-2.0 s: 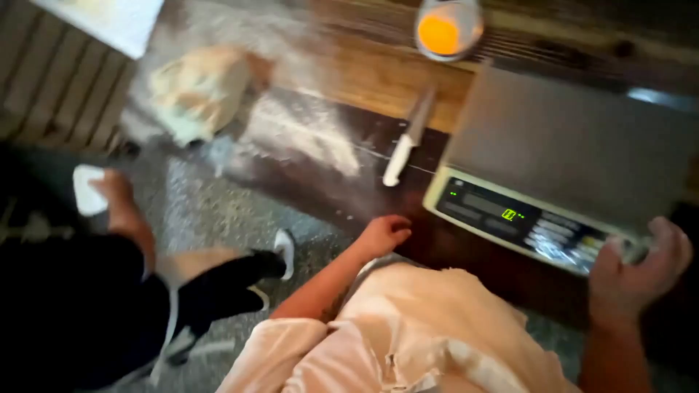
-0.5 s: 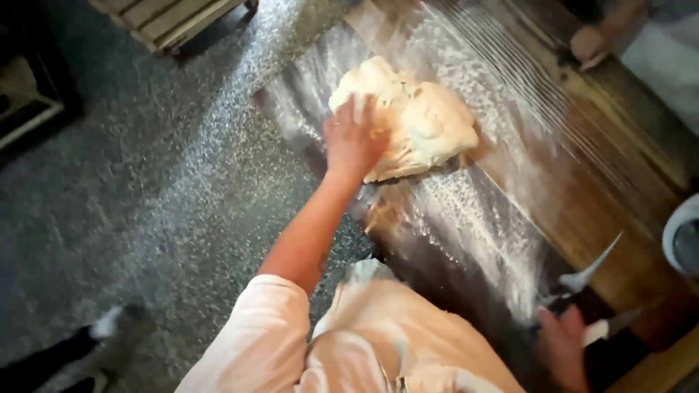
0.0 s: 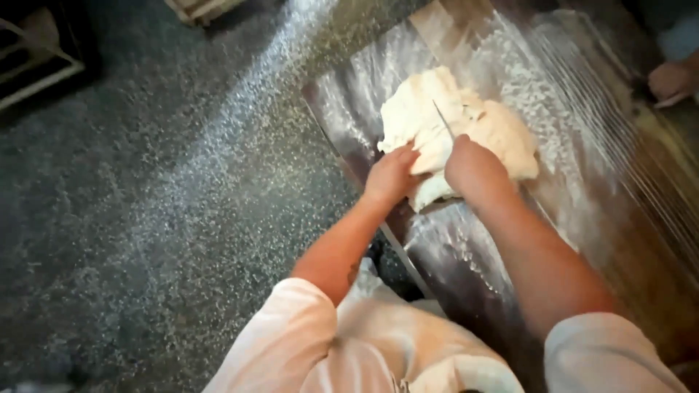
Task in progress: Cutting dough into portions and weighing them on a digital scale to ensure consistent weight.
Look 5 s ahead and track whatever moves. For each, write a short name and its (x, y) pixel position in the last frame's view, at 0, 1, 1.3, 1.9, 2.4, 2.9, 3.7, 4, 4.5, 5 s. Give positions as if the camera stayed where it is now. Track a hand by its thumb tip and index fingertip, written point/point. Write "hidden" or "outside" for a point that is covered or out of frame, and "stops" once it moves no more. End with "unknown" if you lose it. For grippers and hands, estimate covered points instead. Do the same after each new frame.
black-handled knife: (447, 127) (470, 219) (389, 100) (609, 342) (626, 319) (626, 319) outside outside (529, 385) (516, 342)
large mass of dough: (459, 136) (446, 142) (444, 145) (469, 143) stops
long strip of dough: hidden hidden hidden (442, 200) (537, 297) (533, 318) (511, 300) (530, 308) (521, 312) (518, 305)
left hand: (428, 177)/(420, 152) (402, 150)/(388, 109) (370, 146)/(374, 138) (484, 263)/(508, 264) (476, 327)/(549, 314) (499, 308)/(515, 274) outside/(583, 367) (638, 379)/(609, 320) (519, 316)/(542, 289) (491, 280)/(499, 265)
right hand: (452, 160)/(463, 156) (484, 242)/(477, 240) (398, 125)/(402, 123) (590, 365)/(604, 356) (493, 358)/(530, 319) (551, 354)/(560, 331) outside outside outside (495, 365)/(498, 357)

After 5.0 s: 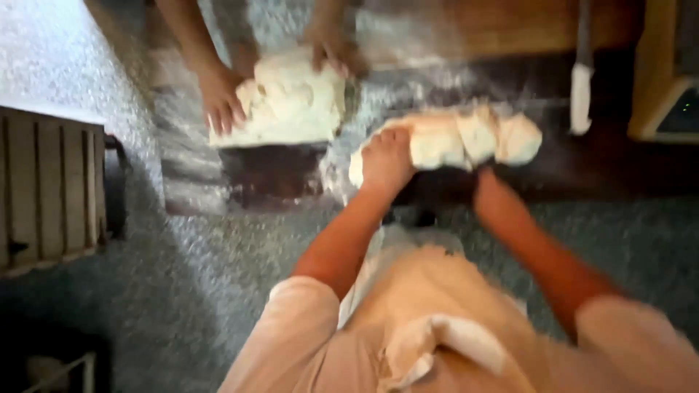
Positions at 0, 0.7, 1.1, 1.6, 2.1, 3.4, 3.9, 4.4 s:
black-handled knife: (475, 162) (483, 207) hidden hidden hidden (544, 126) stops
long strip of dough: (442, 142) (436, 145) (428, 138) hidden hidden hidden hidden hidden
dough portion: (518, 140) (518, 140) (518, 140) (518, 140) (609, 103) outside stops
dough portion: hidden (478, 133) (478, 133) (478, 133) (485, 113) outside outside (672, 174)
left hand: (410, 151)/(400, 136) (391, 170)/(387, 150) (369, 175)/(370, 165) (361, 184)/(358, 170) (486, 129)/(492, 101) outside outside outside/(696, 142)
right hand: (481, 193)/(479, 184) (501, 238)/(501, 236) (395, 165)/(398, 160) (575, 205)/(581, 194) (619, 114)/(634, 82) outside outside outside

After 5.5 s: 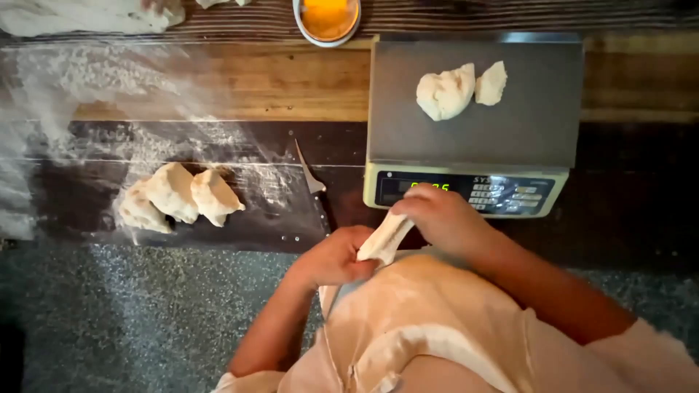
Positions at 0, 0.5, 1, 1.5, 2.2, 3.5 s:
dough portion: (446, 93) (446, 93) (446, 93) (446, 93) (446, 93) (438, 79)
dough portion: (377, 246) (338, 216) (341, 225) (344, 226) (353, 218) (336, 148)
left hand: (377, 270)/(371, 265) (335, 230)/(328, 226) (340, 236)/(336, 235) (343, 236)/(340, 233) (348, 246)/(309, 190) (384, 160)/(379, 137)
right hand: (410, 214)/(396, 214) (506, 113)/(514, 78) (512, 97)/(526, 67) (509, 98)/(502, 72) (372, 241)/(363, 217) (444, 82)/(445, 58)

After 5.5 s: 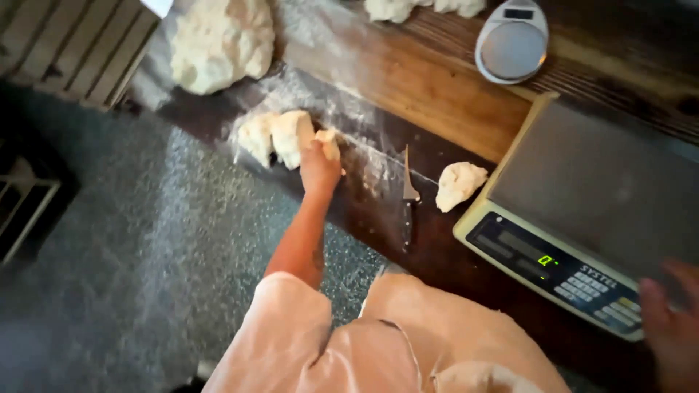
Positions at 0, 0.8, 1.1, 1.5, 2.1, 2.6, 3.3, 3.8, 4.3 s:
dough portion: (325, 147) (605, 204) (605, 204) (605, 204) (595, 198) (619, 196) (600, 190) (638, 288) outside
left hand: (334, 157)/(323, 146) (529, 203)/(528, 163) (504, 208)/(499, 188) (525, 212)/(527, 191) (623, 223)/(627, 216) (483, 201)/(487, 202) (434, 188)/(441, 164) (567, 287)/(588, 279) (459, 192)/(440, 171)
right hand: (633, 279)/(649, 261) (665, 261)/outside (684, 264)/(696, 246) (638, 244)/(667, 214) (657, 326)/(653, 324) (679, 283)/(663, 262) (603, 208)/(632, 201) (635, 307)/(653, 258) outside

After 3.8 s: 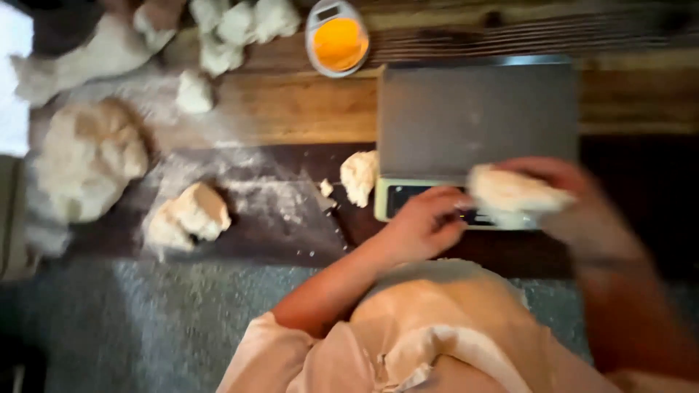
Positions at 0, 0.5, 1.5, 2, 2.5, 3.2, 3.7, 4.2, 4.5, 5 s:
dough portion: (359, 176) (364, 168) (466, 125) (466, 125) (466, 125) (466, 125) (466, 125) (466, 125) (466, 125) (460, 132)
dough portion: (516, 191) (576, 171) (668, 141) stops
dough portion: (203, 211) (203, 211) (203, 211) (203, 211) (203, 211) (247, 203) (306, 219) (285, 196) (291, 214) (291, 214)
left hand: (463, 221)/(473, 206) (367, 179)/(344, 168) (336, 179)/(336, 175) (457, 134)/(461, 127) (241, 217)/(208, 222) (239, 208)/(236, 204) (300, 209)/(295, 192) (293, 210)/(277, 173) (292, 227)/(272, 186) (435, 189)/(423, 133)
right hand: (514, 210)/(508, 163) (604, 165)/(606, 156) (609, 193)/(614, 178) (605, 188)/(603, 174) (526, 156)/(526, 153) (243, 205)/(255, 186) (295, 243)/(300, 226) (492, 117)/(520, 89) (491, 151)/(499, 121) (459, 162)/(462, 152)

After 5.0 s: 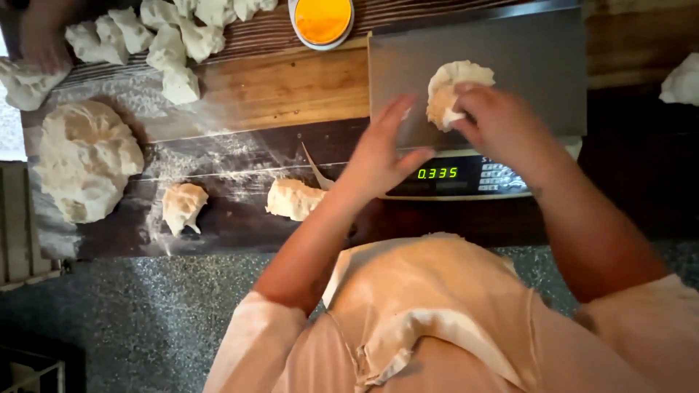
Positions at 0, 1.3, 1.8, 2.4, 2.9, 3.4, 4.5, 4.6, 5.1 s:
dough portion: (457, 92) (459, 90) (459, 90) (467, 117) hidden hidden (679, 150) stops
dough portion: (295, 200) (295, 200) (295, 200) (295, 200) (295, 200) (283, 179) (508, 95) (485, 87) (485, 87)
left hand: (432, 153)/(415, 94) (367, 106)/(356, 88) (361, 113)/(355, 97) (465, 105)/(466, 95) (395, 225)/(401, 209) (274, 193)/(266, 174) (511, 132)/(529, 36) (512, 164)/(525, 81) (372, 224)/(387, 188)
right hand: (457, 123)/(460, 112) (546, 61)/(555, 43) (510, 65)/(523, 52) (459, 153)/(476, 117) unknown

